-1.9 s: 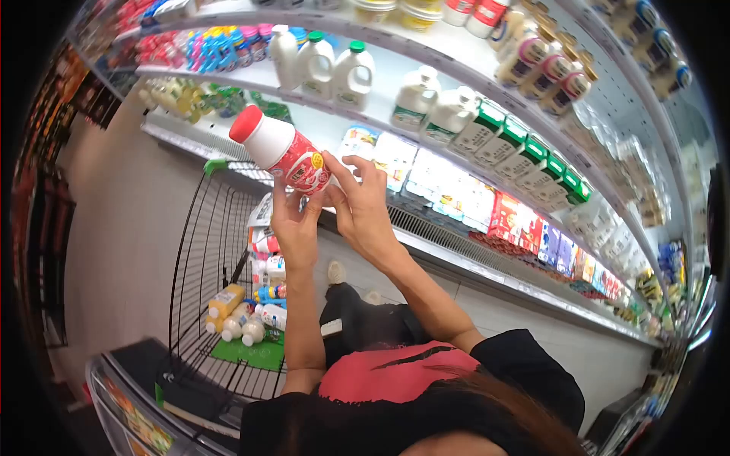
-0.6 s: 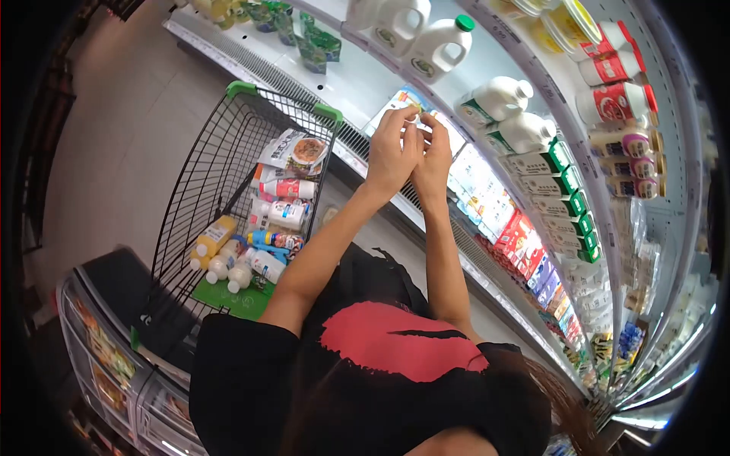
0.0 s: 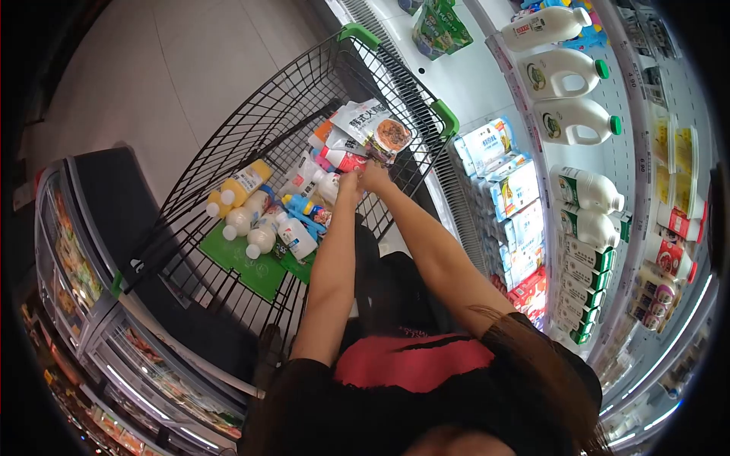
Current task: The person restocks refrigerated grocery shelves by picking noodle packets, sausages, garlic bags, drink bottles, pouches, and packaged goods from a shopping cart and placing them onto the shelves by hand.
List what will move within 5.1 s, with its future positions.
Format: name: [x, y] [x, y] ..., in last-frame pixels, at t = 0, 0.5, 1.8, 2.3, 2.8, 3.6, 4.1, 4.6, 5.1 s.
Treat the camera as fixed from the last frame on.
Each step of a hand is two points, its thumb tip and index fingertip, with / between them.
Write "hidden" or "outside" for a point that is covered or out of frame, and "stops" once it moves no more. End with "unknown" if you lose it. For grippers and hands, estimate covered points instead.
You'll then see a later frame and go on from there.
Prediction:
red-capped red and white bottle: [343, 161] [347, 162] [683, 249] [677, 239] stops
white yogurt bottle with blue label: [327, 186] [327, 186] [327, 186] [327, 186] [327, 186] [327, 186] [327, 186] [327, 186] [259, 97]
black wire shopping cart with green corners: [291, 188] [291, 188] [291, 188] [291, 188] [302, 221] [234, 158] [196, 109] [176, 105] [179, 92]
left hand: [357, 168]/[363, 166] [362, 161]/[357, 169] [669, 270]/[684, 252] [595, 258]/[606, 243] [358, 271]/[353, 259] [330, 204]/[315, 194] [285, 141]/[270, 136] [233, 101]/[237, 117] [238, 86]/[241, 89]
right hand: [354, 179]/[363, 168] [364, 173]/[371, 165] [654, 269]/[666, 263] [578, 260]/[592, 249] [370, 264]/[366, 245] [332, 173]/[327, 153] [274, 110]/[274, 96] [241, 94]/[240, 91] [236, 80]/[243, 74]

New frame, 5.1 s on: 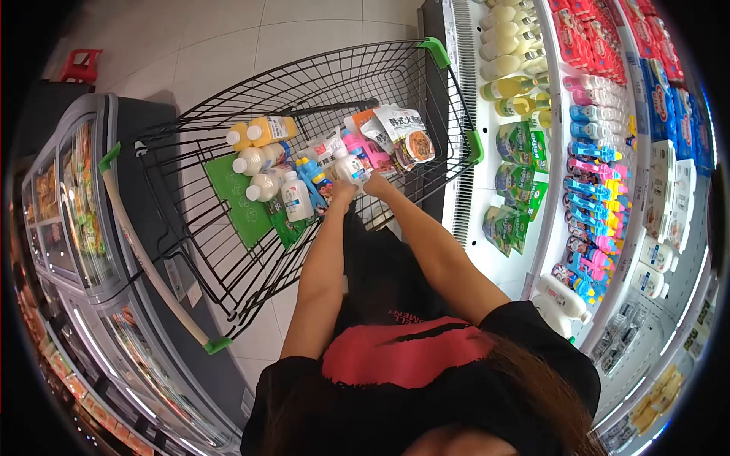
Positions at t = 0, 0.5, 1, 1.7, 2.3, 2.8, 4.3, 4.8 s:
white yogurt bottle with blue label: [349, 170] [350, 165] [487, 129] [645, 288] stops
white yogurt bottle with blue label: [297, 197] [297, 197] [297, 197] [297, 197] [297, 197] [295, 188] [648, 263] [653, 261]
left hand: [359, 184]/[355, 184] [359, 172]/[348, 169] [498, 170]/[486, 127] [637, 294]/[656, 286] [481, 168]/[483, 157] [309, 199]/[285, 195] [643, 276]/[662, 269] [642, 268]/[658, 259]
right hand: [363, 184]/[368, 175] [362, 173]/[363, 170] [507, 181]/[517, 161] [627, 302]/[638, 306] [486, 182]/[485, 174] [316, 196]/[314, 190] [639, 290]/[648, 290] [638, 278]/[644, 281]

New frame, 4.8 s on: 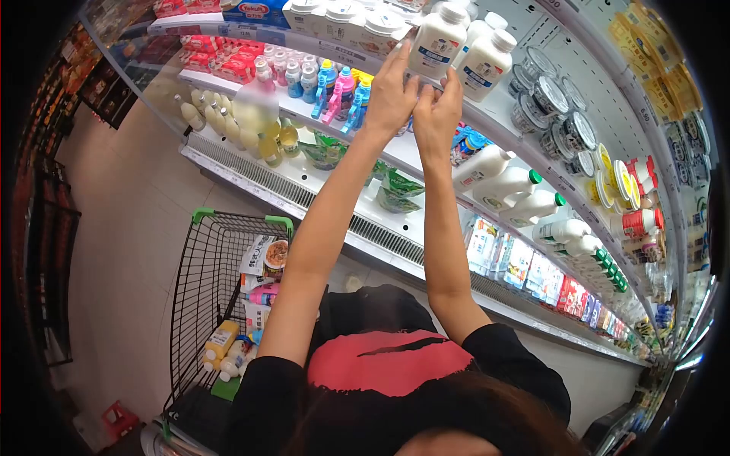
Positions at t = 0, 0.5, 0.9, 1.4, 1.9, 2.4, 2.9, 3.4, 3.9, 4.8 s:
blue water-gun drink bottle: [261, 338] [261, 338] [266, 338] [262, 335] [263, 334] [266, 326] [264, 315] [240, 211] [422, 142] [412, 126]
left hand: [414, 77]/[406, 44] [269, 330]/[265, 332] [290, 334]/[291, 336] [272, 331]/[272, 332] [279, 348]/[272, 349] [278, 339]/[279, 334] [262, 329]/[269, 326] [266, 252]/[261, 235] [405, 176]/[406, 165] [304, 235]/[302, 224]
right hand: [426, 87]/[443, 71] [273, 314]/[271, 311] [282, 342]/[283, 334] [281, 338]/[274, 319] [275, 342]/[277, 327] [279, 347]/[274, 338] [265, 329]/[263, 316] [263, 237]/[265, 228] [405, 168]/[413, 167] [300, 202]/[301, 201]

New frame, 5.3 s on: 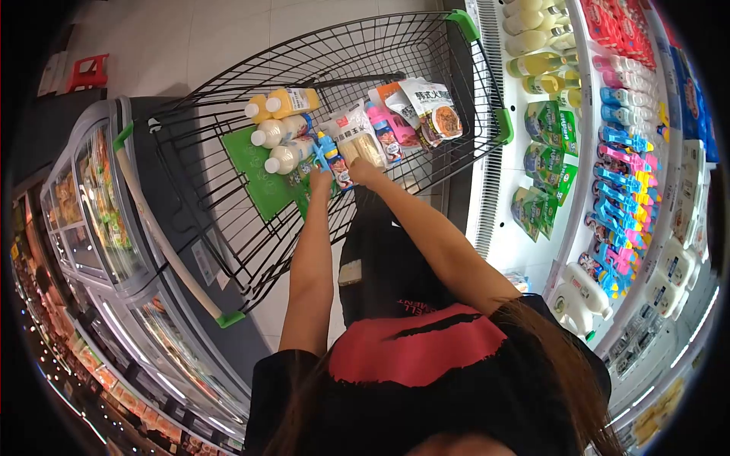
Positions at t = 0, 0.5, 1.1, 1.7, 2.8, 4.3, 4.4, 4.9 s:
blue water-gun drink bottle: [332, 157] [332, 152] [490, 127] [599, 269] [607, 246] stops
pink water-gun drink bottle: [388, 131] [388, 131] [388, 131] [388, 131] [388, 131] [384, 127] [392, 130] [444, 110]
left hand: [327, 171]/[323, 168] [335, 174]/[335, 176] [456, 162]/[457, 131] [574, 270]/[587, 263] [567, 246]/[577, 238] [392, 140]/[398, 146] [392, 141]/[397, 145] [444, 155]/[436, 145]
right hand: [346, 168]/[350, 170] [334, 171]/[336, 174] [456, 150]/[448, 141] [585, 267]/[582, 261] [588, 233]/[581, 230] [395, 147]/[401, 143] [394, 158]/[400, 154] [447, 155]/[437, 152]

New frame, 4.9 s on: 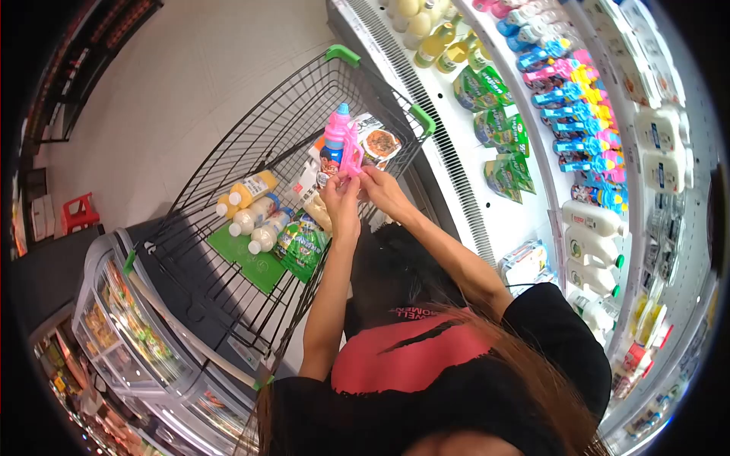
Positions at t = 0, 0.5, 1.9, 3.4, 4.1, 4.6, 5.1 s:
pink water-gun drink bottle: [339, 140] [563, 188] [588, 185] stops
green snack pouch: [301, 245] [301, 245] [301, 245] [301, 245] [301, 245] [301, 245] [325, 273]
black wire shopping cart with green corners: [279, 205] [279, 205] [279, 205] [274, 222] [293, 247] [296, 291] [299, 304]
left hand: [354, 177]/[348, 172] [550, 216]/[554, 198] [389, 218]/[382, 203] [329, 282]/[319, 272] [345, 307]/[337, 304] [359, 339]/[350, 333] [331, 298]/[328, 297]
right hand: [360, 175]/[354, 177] [541, 211]/[540, 200] [399, 199]/[397, 194] [341, 223]/[349, 215] [364, 265]/[368, 246] [380, 290]/[384, 275] [381, 302]/[384, 289]

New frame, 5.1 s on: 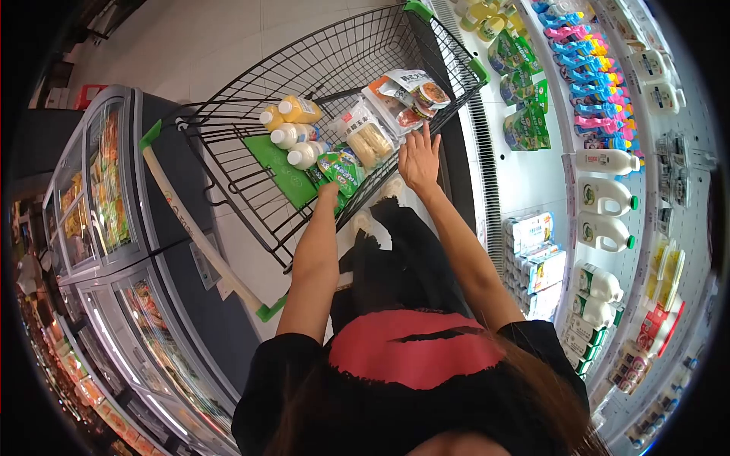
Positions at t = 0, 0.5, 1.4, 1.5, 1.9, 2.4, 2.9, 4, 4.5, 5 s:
green snack pouch: [339, 171] [341, 159] [336, 125] [329, 105] [417, 26] [492, 69] [499, 63] stops
green snack pouch: hidden hidden [345, 135] [345, 135] [345, 135] hidden hidden [336, 129] [344, 101] [488, 23]
black wire shopping cart with green corners: [317, 137] [333, 95] [320, 92] stops
left hand: [339, 185]/[336, 188] [347, 158]/[345, 162] [314, 98]/[313, 97] [304, 80]/[301, 79] outside [498, 33]/[500, 33] [501, 37]/[504, 34] [333, 147]/[332, 151] [334, 101]/[332, 98] [467, 9]/[473, 7]
right hand: [405, 144]/[410, 136] [401, 112]/[405, 107] [337, 86]/[334, 81] [341, 67]/[343, 65] outside [518, 65]/[517, 66] [505, 64]/[513, 70] [346, 139]/[343, 134] [349, 92]/[344, 90] [504, 47]/[507, 45]

